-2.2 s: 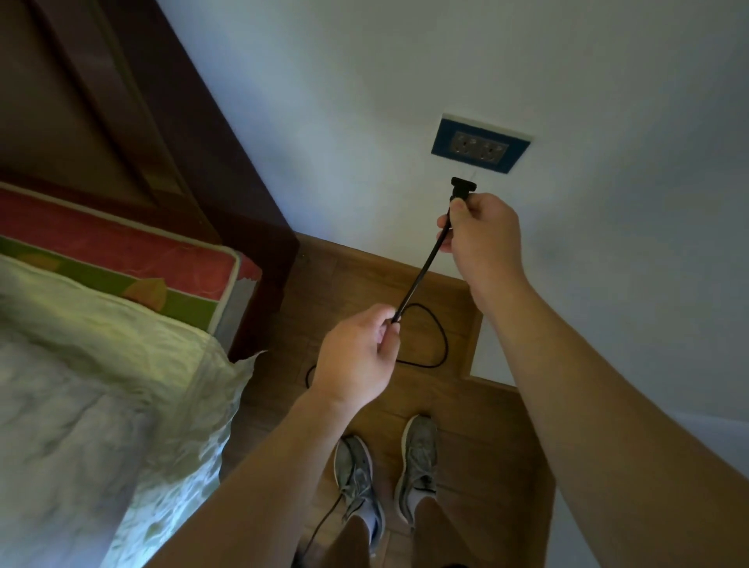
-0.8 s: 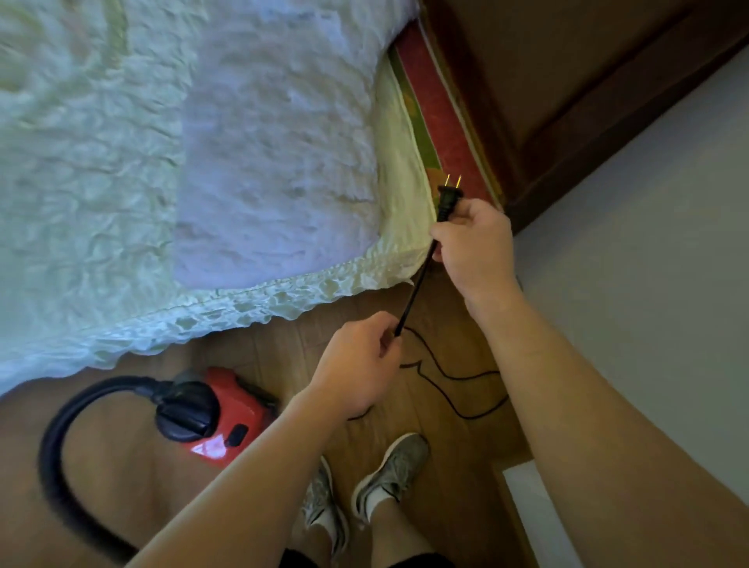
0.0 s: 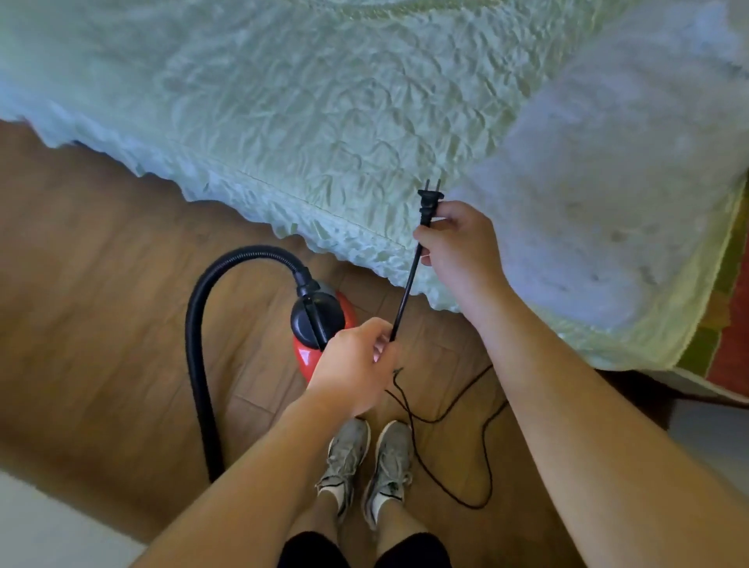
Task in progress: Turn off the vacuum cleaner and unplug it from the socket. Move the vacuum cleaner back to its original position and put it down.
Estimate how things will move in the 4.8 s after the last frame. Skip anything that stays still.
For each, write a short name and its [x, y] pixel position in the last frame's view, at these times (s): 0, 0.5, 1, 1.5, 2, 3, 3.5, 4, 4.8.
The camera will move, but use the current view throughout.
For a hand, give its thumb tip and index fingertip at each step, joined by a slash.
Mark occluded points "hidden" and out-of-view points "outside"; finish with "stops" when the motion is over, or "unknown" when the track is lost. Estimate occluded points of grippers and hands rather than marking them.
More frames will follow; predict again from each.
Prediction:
red and black vacuum cleaner with hose: [322, 331] [322, 331] [322, 331] [322, 331] [322, 331] [329, 332] [328, 332] [317, 328] [271, 308]
black power cord with plug: [429, 201] [303, 260] [298, 280] [305, 291] [305, 295] [308, 293] [299, 292] [292, 292] [226, 254]
left hand: [393, 340]/[399, 339] [321, 356]/[322, 362] [320, 352]/[322, 360] [329, 355]/[332, 362] [330, 357]/[332, 365] [212, 360]/[184, 348] [204, 361]/[187, 354] [187, 363]/[165, 358] [97, 353]/[66, 349]
right hand: [419, 235]/[414, 222] [307, 284]/[299, 278] [300, 302]/[294, 290] [308, 308]/[305, 292] [311, 312]/[304, 297] [314, 312]/[308, 313] [306, 309]/[297, 314] [299, 310]/[292, 316] [239, 280]/[234, 292]

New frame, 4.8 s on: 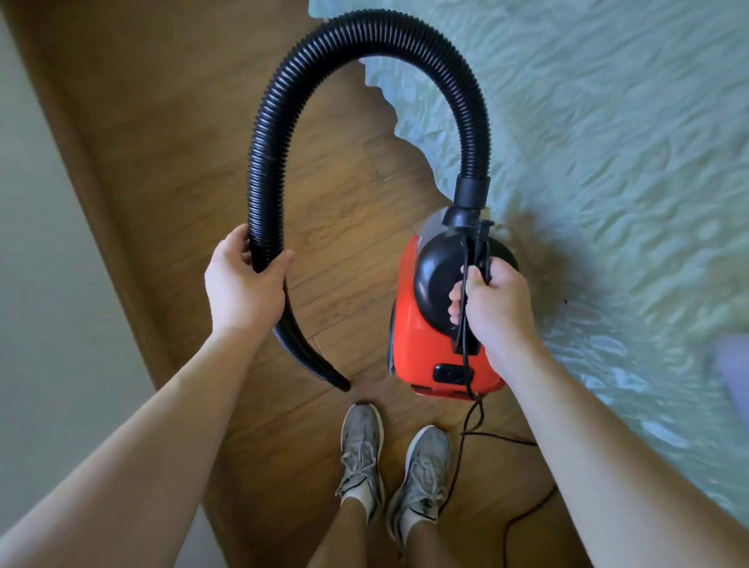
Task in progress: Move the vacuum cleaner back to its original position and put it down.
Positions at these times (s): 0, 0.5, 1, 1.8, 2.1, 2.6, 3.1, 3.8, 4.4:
red and black vacuum cleaner with hose: [448, 307] [513, 228] hidden hidden hidden hidden hidden hidden hidden
black power cord with plug: [483, 231] outside hidden hidden hidden hidden hidden hidden hidden
left hand: [291, 249]/[267, 226] [202, 81]/[169, 59] unknown
right hand: [474, 268]/[460, 277] [564, 74]/[523, 97] unknown

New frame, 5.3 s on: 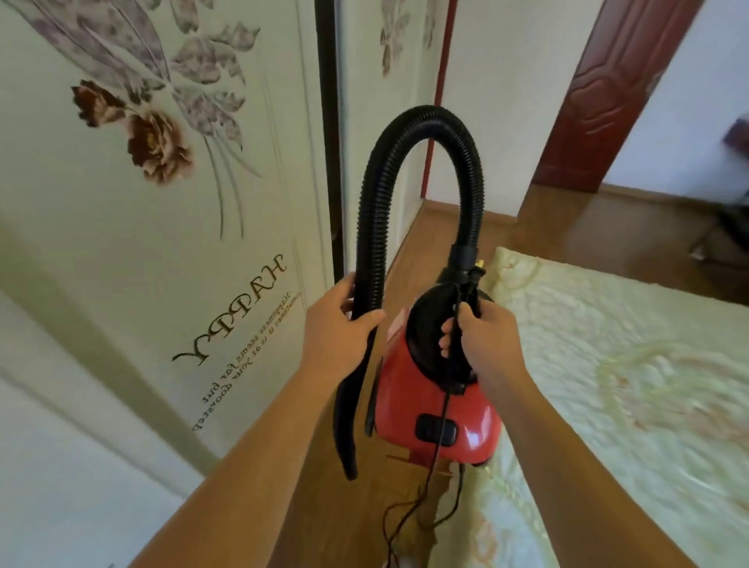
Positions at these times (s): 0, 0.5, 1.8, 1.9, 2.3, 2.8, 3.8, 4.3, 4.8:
red and black vacuum cleaner with hose: [437, 381] [480, 276] [514, 160] [517, 151] [512, 136] [512, 114] [519, 97] [516, 93] [506, 94]
black power cord with plug: [475, 276] [510, 205] [534, 125] [537, 117] [529, 108] [527, 92] [521, 79] [510, 75] [491, 80]
left hand: [382, 309]/[372, 271] [435, 226]/[431, 200] [488, 134]/[486, 120] [492, 129]/[490, 116] [491, 118]/[491, 105] [493, 100]/[495, 85] [501, 84]/[498, 78] [497, 81]/[495, 76] [491, 90]/[488, 86]
right hand: [463, 303]/[448, 309] [500, 226]/[487, 229] [527, 136]/[519, 141] [530, 128]/[523, 132] [523, 120]/[517, 122] [522, 102]/[517, 103] [521, 86]/[517, 89] [511, 82]/[509, 84] [495, 86]/[495, 88]

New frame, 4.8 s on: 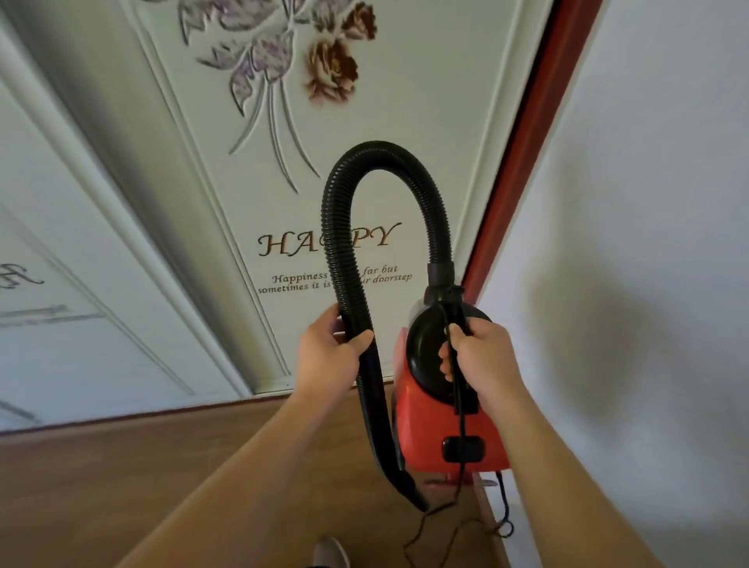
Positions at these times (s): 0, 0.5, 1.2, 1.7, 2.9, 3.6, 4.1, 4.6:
red and black vacuum cleaner with hose: [447, 392] [386, 356] [372, 350] [363, 381] [367, 403] stops
black power cord with plug: [454, 296] [365, 292] [335, 319] [334, 365] [346, 395] [351, 397] stops
left hand: [366, 330]/[363, 309] [313, 335]/[309, 323] [321, 365]/[315, 361] [329, 393]/[327, 390] [338, 416]/[336, 416] [342, 423]/[338, 424] [346, 427]/[339, 428] [349, 436]/[338, 436]
right hand: [454, 327]/[441, 338] [377, 313]/[372, 325] [349, 331]/[349, 335] [346, 369]/[345, 368] [357, 398]/[356, 403] [364, 400]/[363, 405] [365, 397]/[364, 402] [364, 399]/[363, 397]

